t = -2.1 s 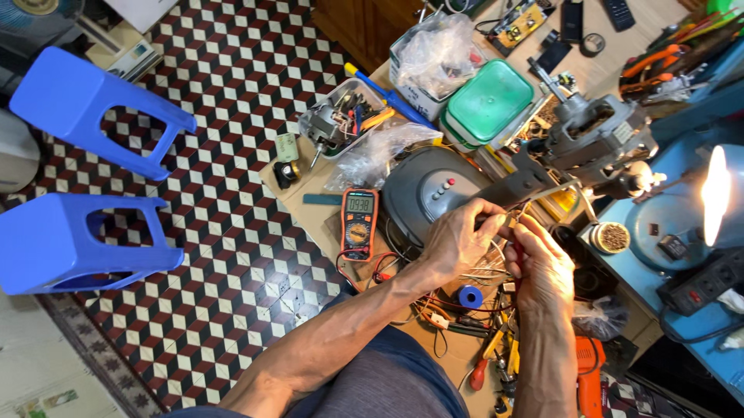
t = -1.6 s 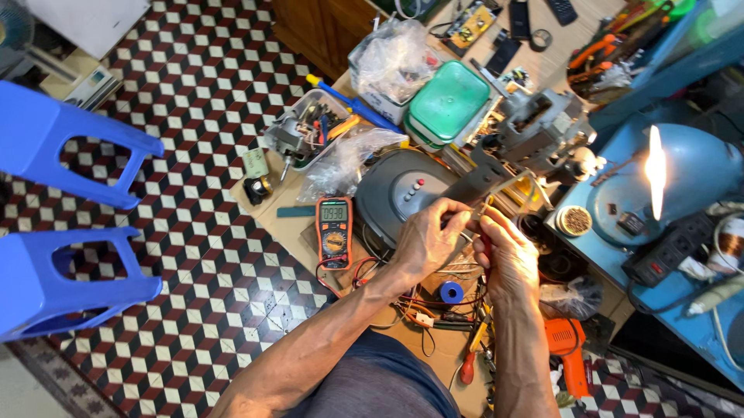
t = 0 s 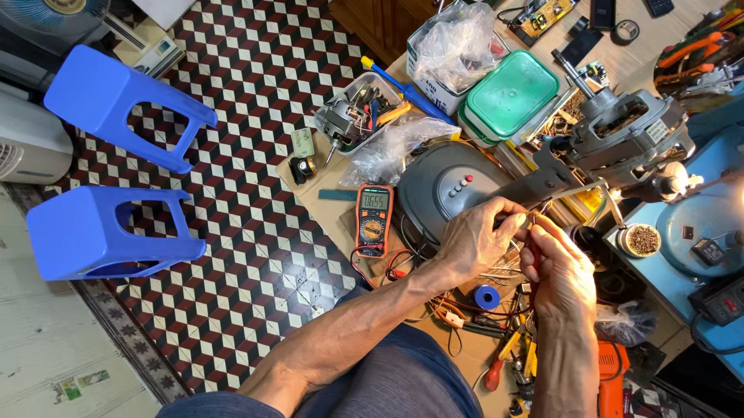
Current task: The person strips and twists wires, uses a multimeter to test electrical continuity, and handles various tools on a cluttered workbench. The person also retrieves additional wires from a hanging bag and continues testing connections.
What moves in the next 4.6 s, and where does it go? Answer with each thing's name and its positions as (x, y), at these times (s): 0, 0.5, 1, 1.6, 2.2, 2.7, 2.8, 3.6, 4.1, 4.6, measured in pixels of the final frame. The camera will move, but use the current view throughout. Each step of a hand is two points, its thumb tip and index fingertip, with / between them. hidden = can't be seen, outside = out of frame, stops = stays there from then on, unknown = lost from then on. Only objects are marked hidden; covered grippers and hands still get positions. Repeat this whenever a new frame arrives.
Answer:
red multimeter probe: (535, 251) (536, 253) (537, 250) (530, 244) (546, 234) (548, 235) (548, 234) (548, 237) (547, 234) (554, 228)
fan motor wire bundle: (539, 208) (540, 209) (543, 208) (545, 203) (552, 198) (552, 199) (554, 198) (553, 199) (551, 195) (550, 202)
right hand: (542, 230)/(534, 216) (543, 232)/(535, 217) (541, 232)/(535, 218) (540, 232)/(533, 216) (554, 218)/(550, 201) (560, 221)/(556, 202) (557, 218)/(550, 200) (560, 216)/(554, 200) (561, 217)/(555, 200) (559, 225)/(556, 210)

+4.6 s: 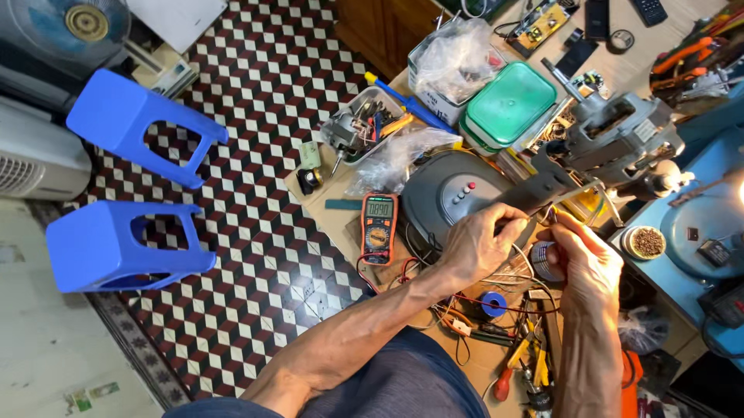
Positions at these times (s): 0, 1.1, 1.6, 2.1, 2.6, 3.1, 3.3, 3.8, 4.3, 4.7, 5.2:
red multimeter probe: (555, 232) (567, 239) (554, 239) (549, 240) (554, 243) (552, 244) (553, 243) (552, 243) (545, 246) (551, 253) (522, 249)
right hand: (560, 229)/(557, 214) (570, 223)/(569, 209) (559, 224)/(560, 206) (555, 225)/(553, 209) (557, 228)/(553, 216) (558, 229)/(553, 217) (557, 229)/(553, 217) (557, 229)/(554, 216) (555, 227)/(551, 213) (562, 235)/(557, 218) (532, 232)/(520, 211)

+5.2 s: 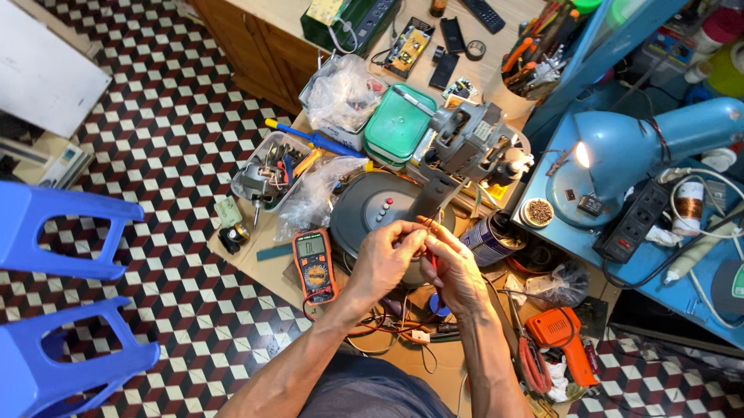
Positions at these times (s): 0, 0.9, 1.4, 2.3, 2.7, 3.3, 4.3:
red multimeter probe: (430, 255) (440, 258) (439, 259) (441, 261) (442, 275) (443, 293) (403, 339)
black multimeter probe: (399, 242) (404, 246) (401, 248) (417, 252) (422, 263) (429, 278) (396, 328)
left hand: (422, 232)/(425, 231) (409, 227)/(416, 234) (409, 229)/(421, 234) (433, 236)/(441, 238) (432, 235)/(443, 240) (418, 227)/(425, 230) (411, 225)/(420, 229)
right hand: (432, 238)/(420, 222) (438, 239)/(428, 226) (437, 237)/(428, 225) (444, 226)/(437, 218) (441, 222)/(431, 217) (438, 270)/(434, 260) (415, 335)/(417, 329)

